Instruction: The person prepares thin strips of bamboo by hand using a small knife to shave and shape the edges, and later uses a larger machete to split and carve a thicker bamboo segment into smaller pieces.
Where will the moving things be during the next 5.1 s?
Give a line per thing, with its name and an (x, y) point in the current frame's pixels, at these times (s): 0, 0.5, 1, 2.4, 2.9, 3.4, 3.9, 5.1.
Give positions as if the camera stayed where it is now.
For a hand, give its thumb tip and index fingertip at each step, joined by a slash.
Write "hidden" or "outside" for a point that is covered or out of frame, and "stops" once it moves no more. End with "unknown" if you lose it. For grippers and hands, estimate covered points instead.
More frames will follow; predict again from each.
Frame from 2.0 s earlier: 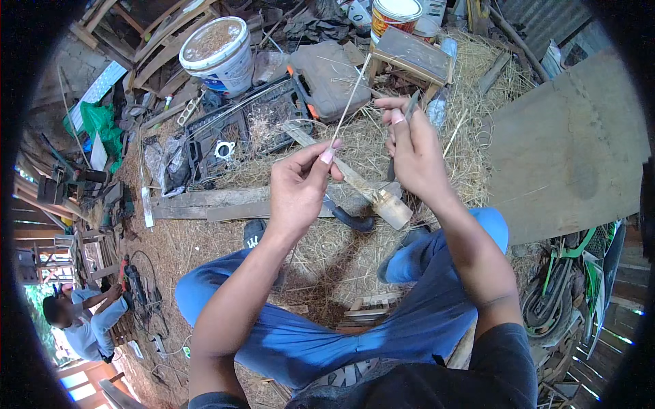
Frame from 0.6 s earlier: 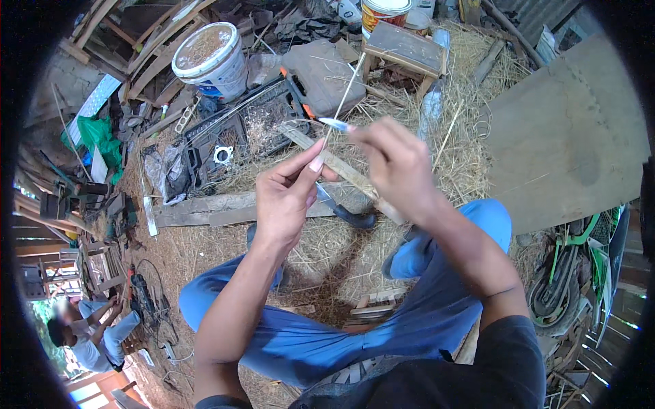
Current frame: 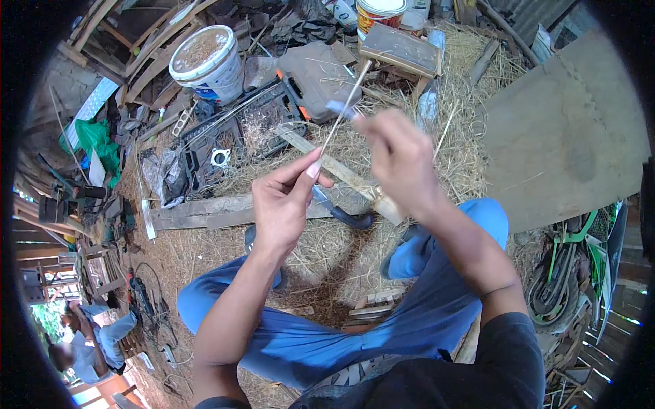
thin bamboo strip: (333, 131) (332, 137) (333, 135) (333, 138) (338, 146) (339, 139) (365, 141) (351, 117)
small carving knife: (353, 116) (371, 98) (379, 95) (365, 112) (382, 94) (387, 122) (437, 84) (352, 134)
left hand: (316, 166)/(320, 146) (315, 169)/(319, 150) (316, 169)/(321, 152) (316, 169)/(325, 155) (319, 172)/(327, 158) (320, 169)/(328, 161) (331, 178)/(338, 171) (319, 172)/(325, 162)
right hand: (372, 128)/(365, 125) (388, 111)/(381, 106) (390, 100)/(391, 95) (373, 125)/(370, 122) (383, 114)/(381, 111) (372, 117)/(363, 93) (428, 77)/(425, 65) (380, 125)/(374, 125)

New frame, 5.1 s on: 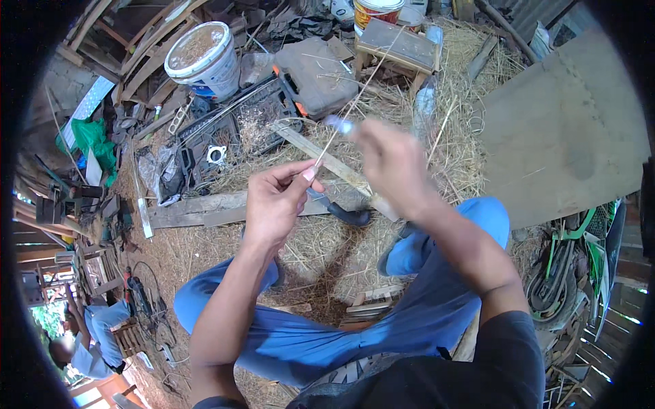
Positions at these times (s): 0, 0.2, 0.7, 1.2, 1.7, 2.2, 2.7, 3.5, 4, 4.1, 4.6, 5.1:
thin bamboo strip: (349, 110) (356, 111) (371, 95) (356, 87) (349, 89) (358, 89) (356, 88) (351, 87) (350, 90) (347, 91) (353, 89) (345, 92)
small carving knife: (350, 128) (405, 78) (397, 116) (323, 166) (322, 165) (367, 109) (345, 129) (336, 138) (318, 164) (343, 127) (351, 117) (332, 140)
right hand: (379, 119)/(373, 119) (404, 91)/(405, 93) (371, 104)/(362, 92) (343, 167)/(338, 160) (348, 163)/(340, 159) (367, 131)/(364, 126) (358, 125)/(353, 108) (359, 143)/(349, 135) (354, 155)/(340, 147) (360, 147)/(347, 138) (362, 137)/(352, 130) (354, 149)/(344, 141)

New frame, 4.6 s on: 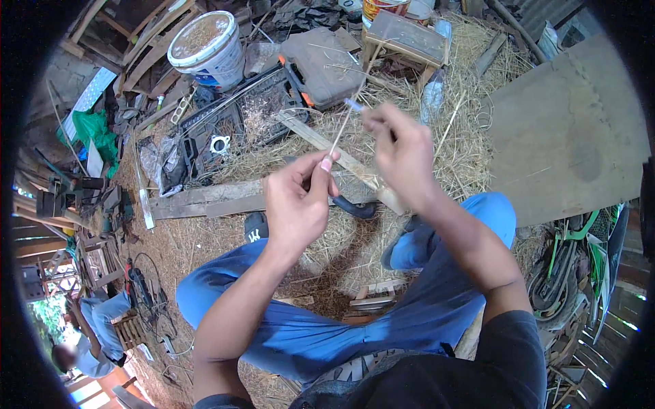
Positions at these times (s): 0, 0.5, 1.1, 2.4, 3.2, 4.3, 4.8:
thin bamboo strip: (363, 81) (356, 84) (369, 84) (350, 100) stops
small carving knife: (360, 109) (341, 132) (377, 100) (331, 153) (330, 157) (334, 153) (345, 146)
left hand: (327, 158)/(336, 152) (323, 159)/(327, 149) (328, 166)/(333, 157) (321, 162)/(335, 163) (317, 165)/(329, 165) stops
right hand: (372, 130)/(361, 122) (363, 142)/(353, 134) (383, 109)/(379, 104) (362, 153)/(351, 147) (362, 152)/(352, 146) (359, 151)/(352, 144) (363, 142)/(358, 139)

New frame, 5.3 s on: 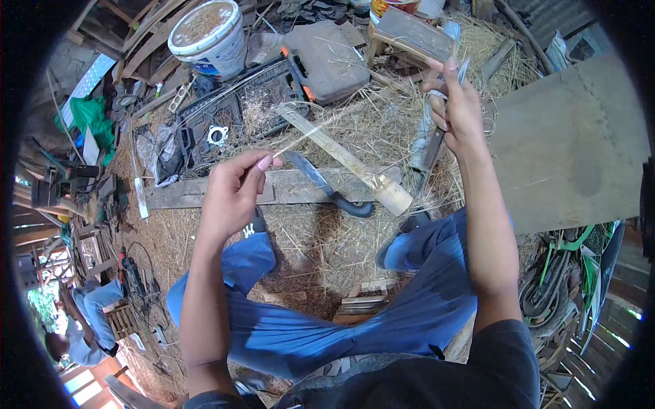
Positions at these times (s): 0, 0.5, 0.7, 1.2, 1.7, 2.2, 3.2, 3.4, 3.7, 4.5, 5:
thin bamboo strip: (353, 105) (359, 90) (350, 89) (322, 94) (284, 98) (284, 97) (334, 104) (335, 105) (337, 104) (341, 96) (341, 97)
small carving knife: (457, 84) (431, 85) (430, 81) (449, 99) (421, 85) (417, 83) (370, 97) (350, 96) (357, 96) (362, 96) (351, 107)
left hand: (269, 157)/(277, 159) (260, 137)/(260, 140) (251, 133)/(252, 134) (209, 145)/(211, 141) (183, 132)/(186, 126) (174, 140)/(175, 129) (320, 121)/(325, 119) (322, 120)/(327, 117) (323, 119)/(328, 113) (327, 114)/(331, 106) (321, 121)/(327, 114)
right hand: (446, 60)/(432, 65) (417, 64)/(403, 68) (418, 62)/(403, 64) (438, 57)/(436, 59) (408, 64)/(399, 60) (406, 63)/(386, 65) (369, 97)/(363, 76) (361, 108)/(360, 98) (365, 107)/(367, 103) (373, 108)/(373, 105) (362, 117)/(366, 114)

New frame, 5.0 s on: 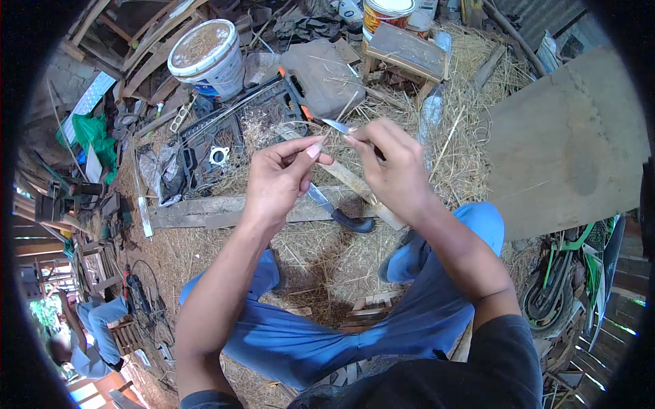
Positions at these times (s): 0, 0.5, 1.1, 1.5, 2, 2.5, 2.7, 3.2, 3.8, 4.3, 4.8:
thin bamboo strip: (337, 120) (331, 126) (332, 125) (338, 117) (337, 130) (336, 124) (331, 129) (336, 125) (338, 121) (338, 119) (345, 135)
small carving knife: (346, 130) (359, 119) (369, 113) (348, 132) (377, 116) (337, 148) (351, 130) (339, 147) (341, 141) (346, 132) (401, 86)
left hand: (318, 144)/(324, 137) (316, 144)/(322, 136) (316, 145)/(323, 140) (317, 145)/(325, 142) (319, 149)/(328, 148) (321, 150)/(329, 144) (319, 149)/(327, 143) (322, 155)/(328, 146) (322, 152)/(328, 145) (326, 143)/(336, 137) (330, 155)/(337, 148)
right hand: (357, 139)/(361, 136) (368, 135)/(366, 132) (373, 128)/(376, 125) (359, 143)/(361, 138) (378, 119)/(380, 119) (348, 153)/(354, 151) (361, 142)/(363, 138) (354, 151)/(355, 147) (357, 146)/(358, 142) (363, 140)/(361, 137) (402, 100)/(405, 100)

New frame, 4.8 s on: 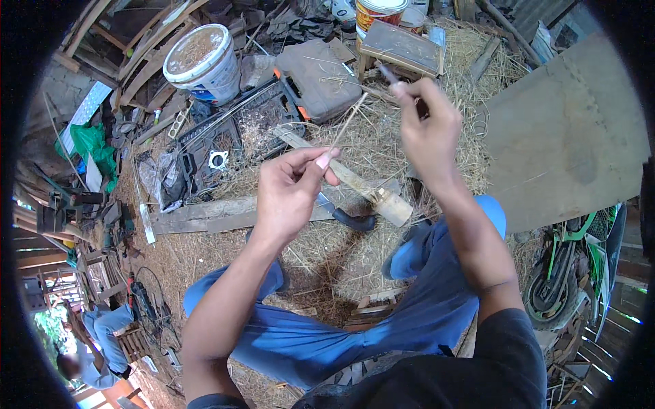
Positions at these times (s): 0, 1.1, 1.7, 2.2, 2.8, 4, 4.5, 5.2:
thin bamboo strip: (341, 133) (334, 131) (326, 130) (344, 131) (333, 126) (335, 125) (336, 129) (256, 181)
small carving knife: (394, 82) (374, 100) (389, 98) (389, 106) (331, 152) (340, 141) (335, 153) (434, 89)
left hand: (327, 154)/(333, 147) (324, 150)/(334, 150) (318, 144)/(331, 145) (327, 152)/(331, 139) (316, 148)/(324, 140) (318, 150)/(323, 142) (319, 153)/(322, 143) (258, 116)/(261, 106)
right hand: (396, 95)/(399, 96) (376, 118)/(376, 117) (375, 113)/(379, 75) (375, 107)/(371, 82) (353, 158)/(344, 151) (365, 141)/(360, 137) (362, 148)/(354, 142) (426, 79)/(427, 76)

